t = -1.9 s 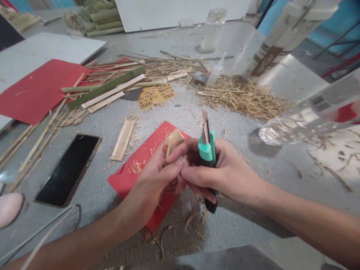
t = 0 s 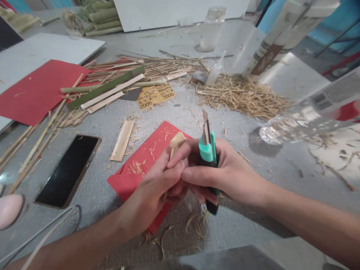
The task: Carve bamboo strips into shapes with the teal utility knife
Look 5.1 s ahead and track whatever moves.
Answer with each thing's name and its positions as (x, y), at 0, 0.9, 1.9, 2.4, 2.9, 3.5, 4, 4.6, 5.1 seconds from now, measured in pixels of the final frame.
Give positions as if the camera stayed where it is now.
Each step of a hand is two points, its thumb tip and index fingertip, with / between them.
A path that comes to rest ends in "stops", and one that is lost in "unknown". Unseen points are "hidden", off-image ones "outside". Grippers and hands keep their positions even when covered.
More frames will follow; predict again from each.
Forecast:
teal and black utility knife: (208, 157) (209, 159) (221, 152) (218, 133) (196, 152) (189, 158) (189, 165) stops
carved bamboo strip with a pointed head: (177, 144) (176, 146) (173, 147) (130, 132) (135, 144) (128, 154) (128, 139) (125, 142) (118, 148)
left hand: (185, 162)/(187, 165) (185, 163)/(186, 167) (185, 161)/(188, 152) (155, 149)/(152, 135) (160, 139)/(168, 149) (157, 143)/(165, 153) (149, 159)/(150, 166) (152, 159)/(150, 173) (158, 165)/(150, 173)
right hand: (175, 181)/(185, 190) (175, 184)/(194, 188) (181, 183)/(174, 166) (187, 134)/(190, 132) (193, 160)/(189, 164) (184, 164)/(188, 165) (184, 173)/(183, 170) (181, 175)/(181, 170) (181, 173)/(180, 167)

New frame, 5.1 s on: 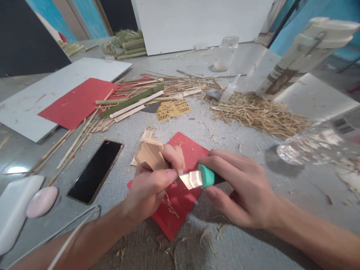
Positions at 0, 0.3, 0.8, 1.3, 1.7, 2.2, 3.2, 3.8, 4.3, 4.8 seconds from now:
teal and black utility knife: (208, 176) (213, 170) (210, 172) (209, 171) (209, 170) (208, 169) (224, 134) (219, 139) (218, 140) (229, 136)
carved bamboo strip with a pointed head: (152, 156) (152, 155) (161, 151) (166, 153) (165, 153) (167, 153) (166, 154) (176, 156) (189, 152) (188, 152)
left hand: (183, 173)/(176, 180) (184, 159)/(178, 175) (186, 147)/(177, 171) (191, 151)/(184, 175) (190, 150)/(180, 169) (192, 153)/(183, 172) (183, 175)/(176, 178) (191, 176)/(184, 181) (197, 154)/(196, 171) (195, 155)/(192, 156)
right hand: (201, 184)/(199, 178) (207, 176)/(204, 174) (204, 177)/(202, 175) (202, 178)/(202, 174) (204, 177)/(203, 172) (202, 175)/(204, 171) (218, 136)/(221, 147) (214, 142)/(214, 151) (214, 141)/(212, 151) (229, 134)/(216, 143)

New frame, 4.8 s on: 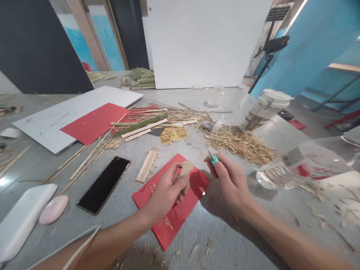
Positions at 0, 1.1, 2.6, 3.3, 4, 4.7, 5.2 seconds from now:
teal and black utility knife: (214, 161) (215, 170) (220, 169) (224, 169) (225, 173) (228, 181) (230, 186)
carved bamboo strip with a pointed head: (184, 172) (188, 178) (185, 174) (188, 189) (192, 193) stops
left hand: (189, 174)/(187, 176) (195, 181)/(189, 181) (186, 177)/(185, 181) (199, 211)/(200, 179) (217, 237)/(206, 198) (217, 239)/(205, 197) (220, 246)/(206, 197)
right hand: (213, 160)/(205, 166) (199, 170)/(198, 177) (207, 163)/(208, 173) (211, 162)/(212, 177) (214, 168)/(207, 173) (205, 178)/(205, 178) (207, 178)/(209, 177)

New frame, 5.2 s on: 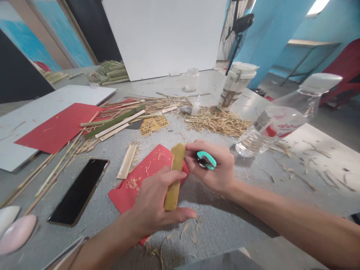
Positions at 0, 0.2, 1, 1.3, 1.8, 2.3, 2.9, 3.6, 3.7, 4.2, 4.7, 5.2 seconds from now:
teal and black utility knife: (206, 159) (206, 159) (194, 154) (191, 158) (189, 161) (190, 163) (189, 162) (191, 165) (193, 165) (201, 167) (202, 170) (201, 172)
carved bamboo strip with a pointed head: (174, 177) (174, 177) (180, 187) (177, 192) (178, 194) (185, 226) (180, 206) (167, 192) (172, 194) (172, 196) (169, 195) (169, 196)
left hand: (200, 219)/(185, 176) (200, 219)/(186, 177) (165, 170)/(170, 155) (166, 173)/(175, 162) (163, 174)/(173, 164) (158, 160)/(164, 159) (168, 190)/(175, 188) (163, 167)/(172, 160) (164, 168)/(170, 163) (163, 177)/(170, 168) (163, 175)/(169, 170) (163, 176)/(169, 172)
right hand: (184, 157)/(184, 155) (186, 157)/(185, 156) (177, 161)/(184, 173) (174, 167)/(181, 179) (173, 171)/(179, 182) (181, 168)/(178, 171) (178, 164)/(179, 168) (176, 166)/(175, 167) (176, 167)/(174, 169) (178, 170)/(175, 173) stops

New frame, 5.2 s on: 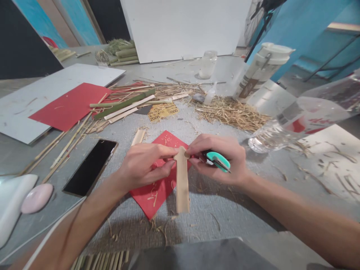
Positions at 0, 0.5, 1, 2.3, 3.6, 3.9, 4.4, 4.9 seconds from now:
teal and black utility knife: (217, 160) (213, 160) (212, 159) (213, 153) (212, 152) (212, 150) (216, 149) (214, 155)
carved bamboo strip with a pointed head: (182, 180) (184, 186) (180, 184) (190, 135) (189, 134) (197, 131) (184, 139) (174, 175)
left hand: (174, 161)/(181, 157) (175, 161)/(180, 159) (169, 158)/(183, 157) (180, 152)/(179, 161) (180, 151)/(180, 160) (183, 156)/(179, 156) (165, 130)/(163, 136) (172, 149)/(168, 137)
right hand: (192, 158)/(189, 160) (189, 160)/(188, 162) (189, 159)/(189, 162) (186, 162)/(192, 163) (186, 161)/(193, 162) (185, 160)/(190, 160) (190, 151)/(189, 155) (190, 155)/(200, 162)

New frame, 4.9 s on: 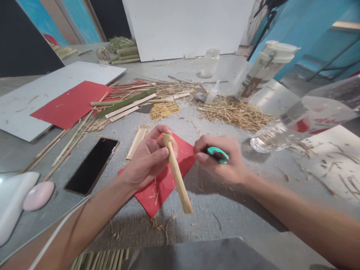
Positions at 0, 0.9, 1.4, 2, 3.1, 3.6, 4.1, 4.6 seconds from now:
teal and black utility knife: (217, 154) (212, 142) (208, 142) (208, 135) (183, 157) (184, 158) (179, 156) (182, 159)
carved bamboo strip with a pointed head: (178, 175) (175, 176) (176, 175) (175, 147) (167, 158) stops
left hand: (174, 148)/(171, 136) (188, 162)/(185, 137) (190, 160)/(192, 139) (175, 150)/(172, 158) (161, 163)/(156, 165) stops
right hand: (193, 155)/(202, 161) (192, 146)/(188, 143) (190, 146)/(189, 149) (192, 130)/(195, 128) (181, 161)/(177, 156) (182, 161)/(177, 155) (186, 163)/(182, 163) (179, 159)/(181, 165)

